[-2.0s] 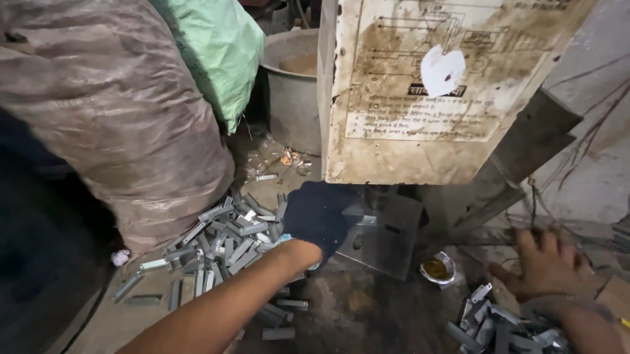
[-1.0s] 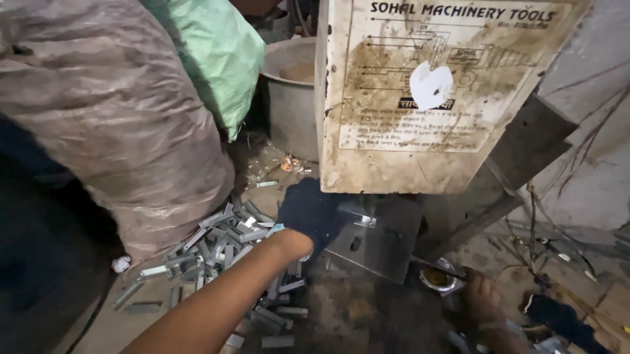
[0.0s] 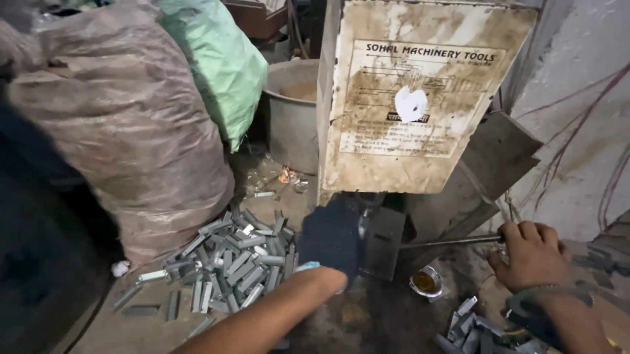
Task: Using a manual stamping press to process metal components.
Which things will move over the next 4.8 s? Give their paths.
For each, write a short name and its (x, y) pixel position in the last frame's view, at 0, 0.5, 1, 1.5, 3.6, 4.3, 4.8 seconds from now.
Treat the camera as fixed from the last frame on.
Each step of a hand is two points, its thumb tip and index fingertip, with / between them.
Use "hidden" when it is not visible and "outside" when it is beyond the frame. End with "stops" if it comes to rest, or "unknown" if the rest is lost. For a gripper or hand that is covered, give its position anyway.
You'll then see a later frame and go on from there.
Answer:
small metal channel piece: (363, 224) (314, 188) (276, 160) hidden hidden hidden hidden
small metal channel piece: hidden hidden hidden hidden hidden (341, 267) (340, 235)
left hand: (366, 226)/(353, 214) (336, 179)/(331, 172) (276, 175)/(272, 170) (277, 192)/(273, 184) unknown
right hand: (490, 257)/(506, 231) (495, 261)/(511, 234) (495, 264)/(504, 235) (493, 257)/(503, 232) (429, 311)/(425, 313) (458, 286)/(452, 295) (464, 228)/(471, 228)

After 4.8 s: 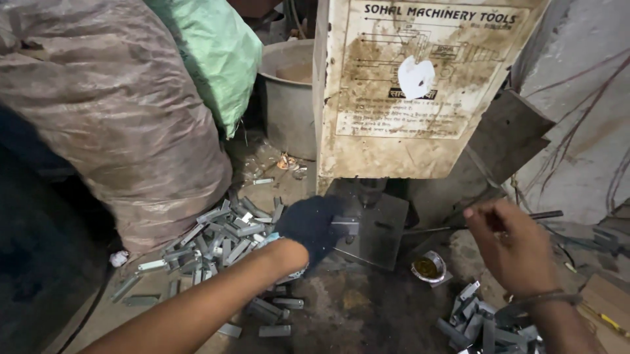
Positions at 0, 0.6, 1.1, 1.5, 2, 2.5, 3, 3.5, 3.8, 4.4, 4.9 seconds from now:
press lever rod: (482, 223) (481, 235) (479, 238) (467, 252) (460, 256) (441, 268) (487, 230) (486, 226) (484, 226) (479, 234) (464, 250)
small metal channel piece: (343, 225) (355, 214) (354, 219) (355, 213) (352, 214) (356, 220) (346, 213) (344, 212) (323, 203) (353, 211) (353, 211)
left hand: (339, 228)/(343, 208) (361, 220)/(355, 204) (359, 225)/(357, 204) (363, 222)/(358, 201) (352, 225)/(347, 203) (336, 226)/(344, 205) (334, 216)/(336, 198) (336, 219)/(336, 195) (326, 212)/(323, 185) (362, 219)/(355, 190) (354, 219)/(346, 196)
right hand: (471, 215)/(478, 214) (489, 243)/(509, 225) (477, 258)/(509, 224) (473, 278)/(500, 243) (459, 287)/(489, 250) (432, 300)/(462, 262) (497, 248)/(517, 223) (507, 265)/(513, 216) (500, 265)/(504, 217) (491, 274)/(501, 225) (461, 297)/(488, 241)

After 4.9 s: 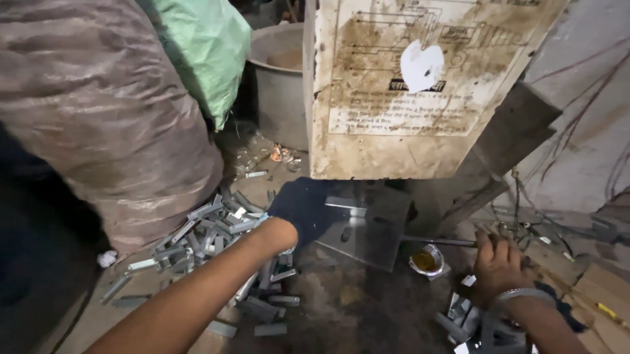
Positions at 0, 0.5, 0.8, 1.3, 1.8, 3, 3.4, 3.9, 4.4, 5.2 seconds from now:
press lever rod: (459, 242) (438, 253) (434, 256) (484, 222) (480, 232) (484, 220) (461, 245) (452, 245) (434, 255) (484, 220)
small metal channel piece: (345, 206) (350, 217) (350, 214) (348, 204) (350, 209) (342, 221) (345, 215) (342, 208) stops
left hand: (346, 215)/(338, 191) (346, 230)/(341, 213) (346, 225)/(340, 205) (332, 210)/(320, 197) (342, 218)/(335, 190) (347, 232)/(339, 217) (340, 218)/(341, 201) (339, 209)/(331, 193) (339, 205)/(331, 182) (333, 204)/(325, 199)
right hand: (455, 289)/(483, 232) (431, 286)/(459, 242) (425, 295)/(445, 247) (483, 244)/(500, 208) (477, 267)/(491, 217) (472, 252)/(496, 207) (453, 280)/(476, 234) (439, 279)/(466, 237) (425, 294)/(450, 244) unknown

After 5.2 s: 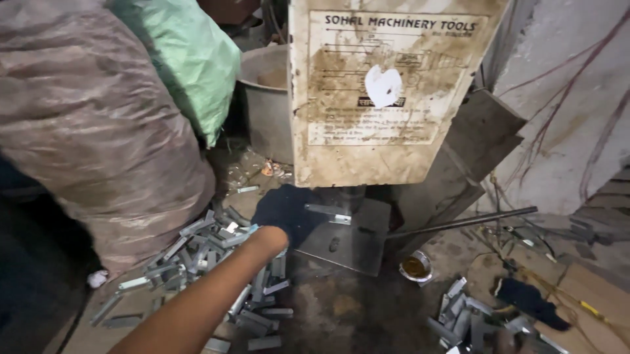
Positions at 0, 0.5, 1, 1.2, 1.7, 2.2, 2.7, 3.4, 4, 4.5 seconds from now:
press lever rod: (463, 222) (463, 222) (463, 222) (463, 222) (463, 222) (463, 222) (441, 246) (452, 236) (461, 217) (461, 217)
small metal channel piece: (329, 213) (276, 204) hidden hidden hidden hidden hidden hidden hidden hidden
small metal channel piece: hidden hidden hidden (429, 319) (386, 293) (337, 216) (336, 215) (331, 207) (326, 212) (284, 208)
left hand: (322, 211)/(314, 206) (270, 217)/(267, 210) (261, 285)/(255, 275) (314, 320)/(310, 300) (369, 305)/(369, 285) (326, 227)/(329, 203) (331, 223)/(331, 205) (322, 209)/(324, 188) (322, 219)/(311, 205) (290, 199)/(291, 191)

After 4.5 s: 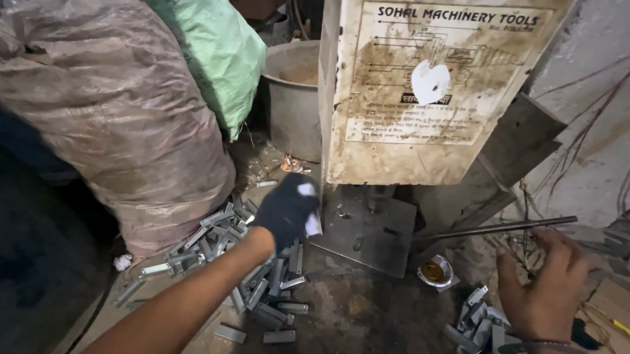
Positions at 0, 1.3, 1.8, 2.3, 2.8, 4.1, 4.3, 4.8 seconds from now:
press lever rod: (497, 228) (469, 256) (463, 261) (500, 230) (499, 229) (467, 252) (468, 257) (494, 239)
small metal channel piece: (310, 209) (366, 218) (365, 219) (361, 218) (363, 223) (364, 219) stops
left hand: (317, 201)/(317, 193) (363, 229)/(362, 200) (355, 223)/(358, 196) (356, 223)/(351, 203) (354, 233)/(358, 212) (363, 237)/(359, 214) (356, 229)/(351, 210) (357, 227)/(353, 208)
right hand: (504, 254)/(541, 239) (465, 297)/(501, 251) (467, 302)/(496, 255) (487, 264)/(528, 228) (487, 256)/(533, 217) (470, 302)/(497, 251) (465, 304)/(492, 254) (481, 292)/(521, 250)

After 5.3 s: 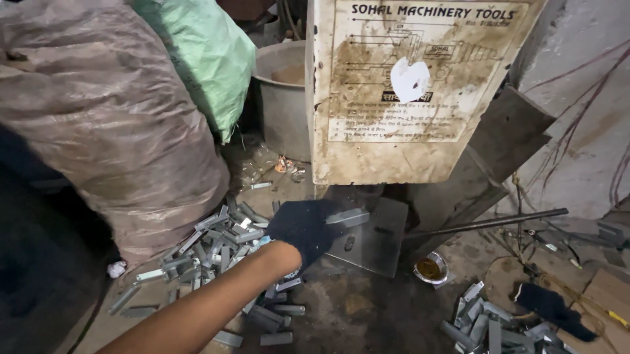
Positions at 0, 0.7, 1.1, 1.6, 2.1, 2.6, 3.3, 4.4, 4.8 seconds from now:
press lever rod: (486, 223) (486, 223) (486, 223) (486, 223) (474, 242) (463, 251) (439, 260) (489, 227) (489, 228)
small metal channel piece: hidden hidden (395, 337) (346, 242) (346, 221) (349, 215) (350, 209) (348, 218) (352, 209)
left hand: (345, 229)/(340, 207) (262, 216)/(255, 204) (337, 339)/(360, 321) (350, 255)/(346, 238) (336, 232)/(336, 213) (338, 217)/(340, 202) (340, 212)/(342, 192) (350, 219)/(346, 202) (327, 207)/(325, 197)
right hand: (510, 344)/(520, 317) (490, 327)/(483, 311) (430, 334)/(418, 322) (432, 271)/(436, 248) (462, 279)/(489, 226) (450, 289)/(482, 239) (444, 306)/(456, 254) (482, 254)/(507, 218) (481, 254)/(505, 217)

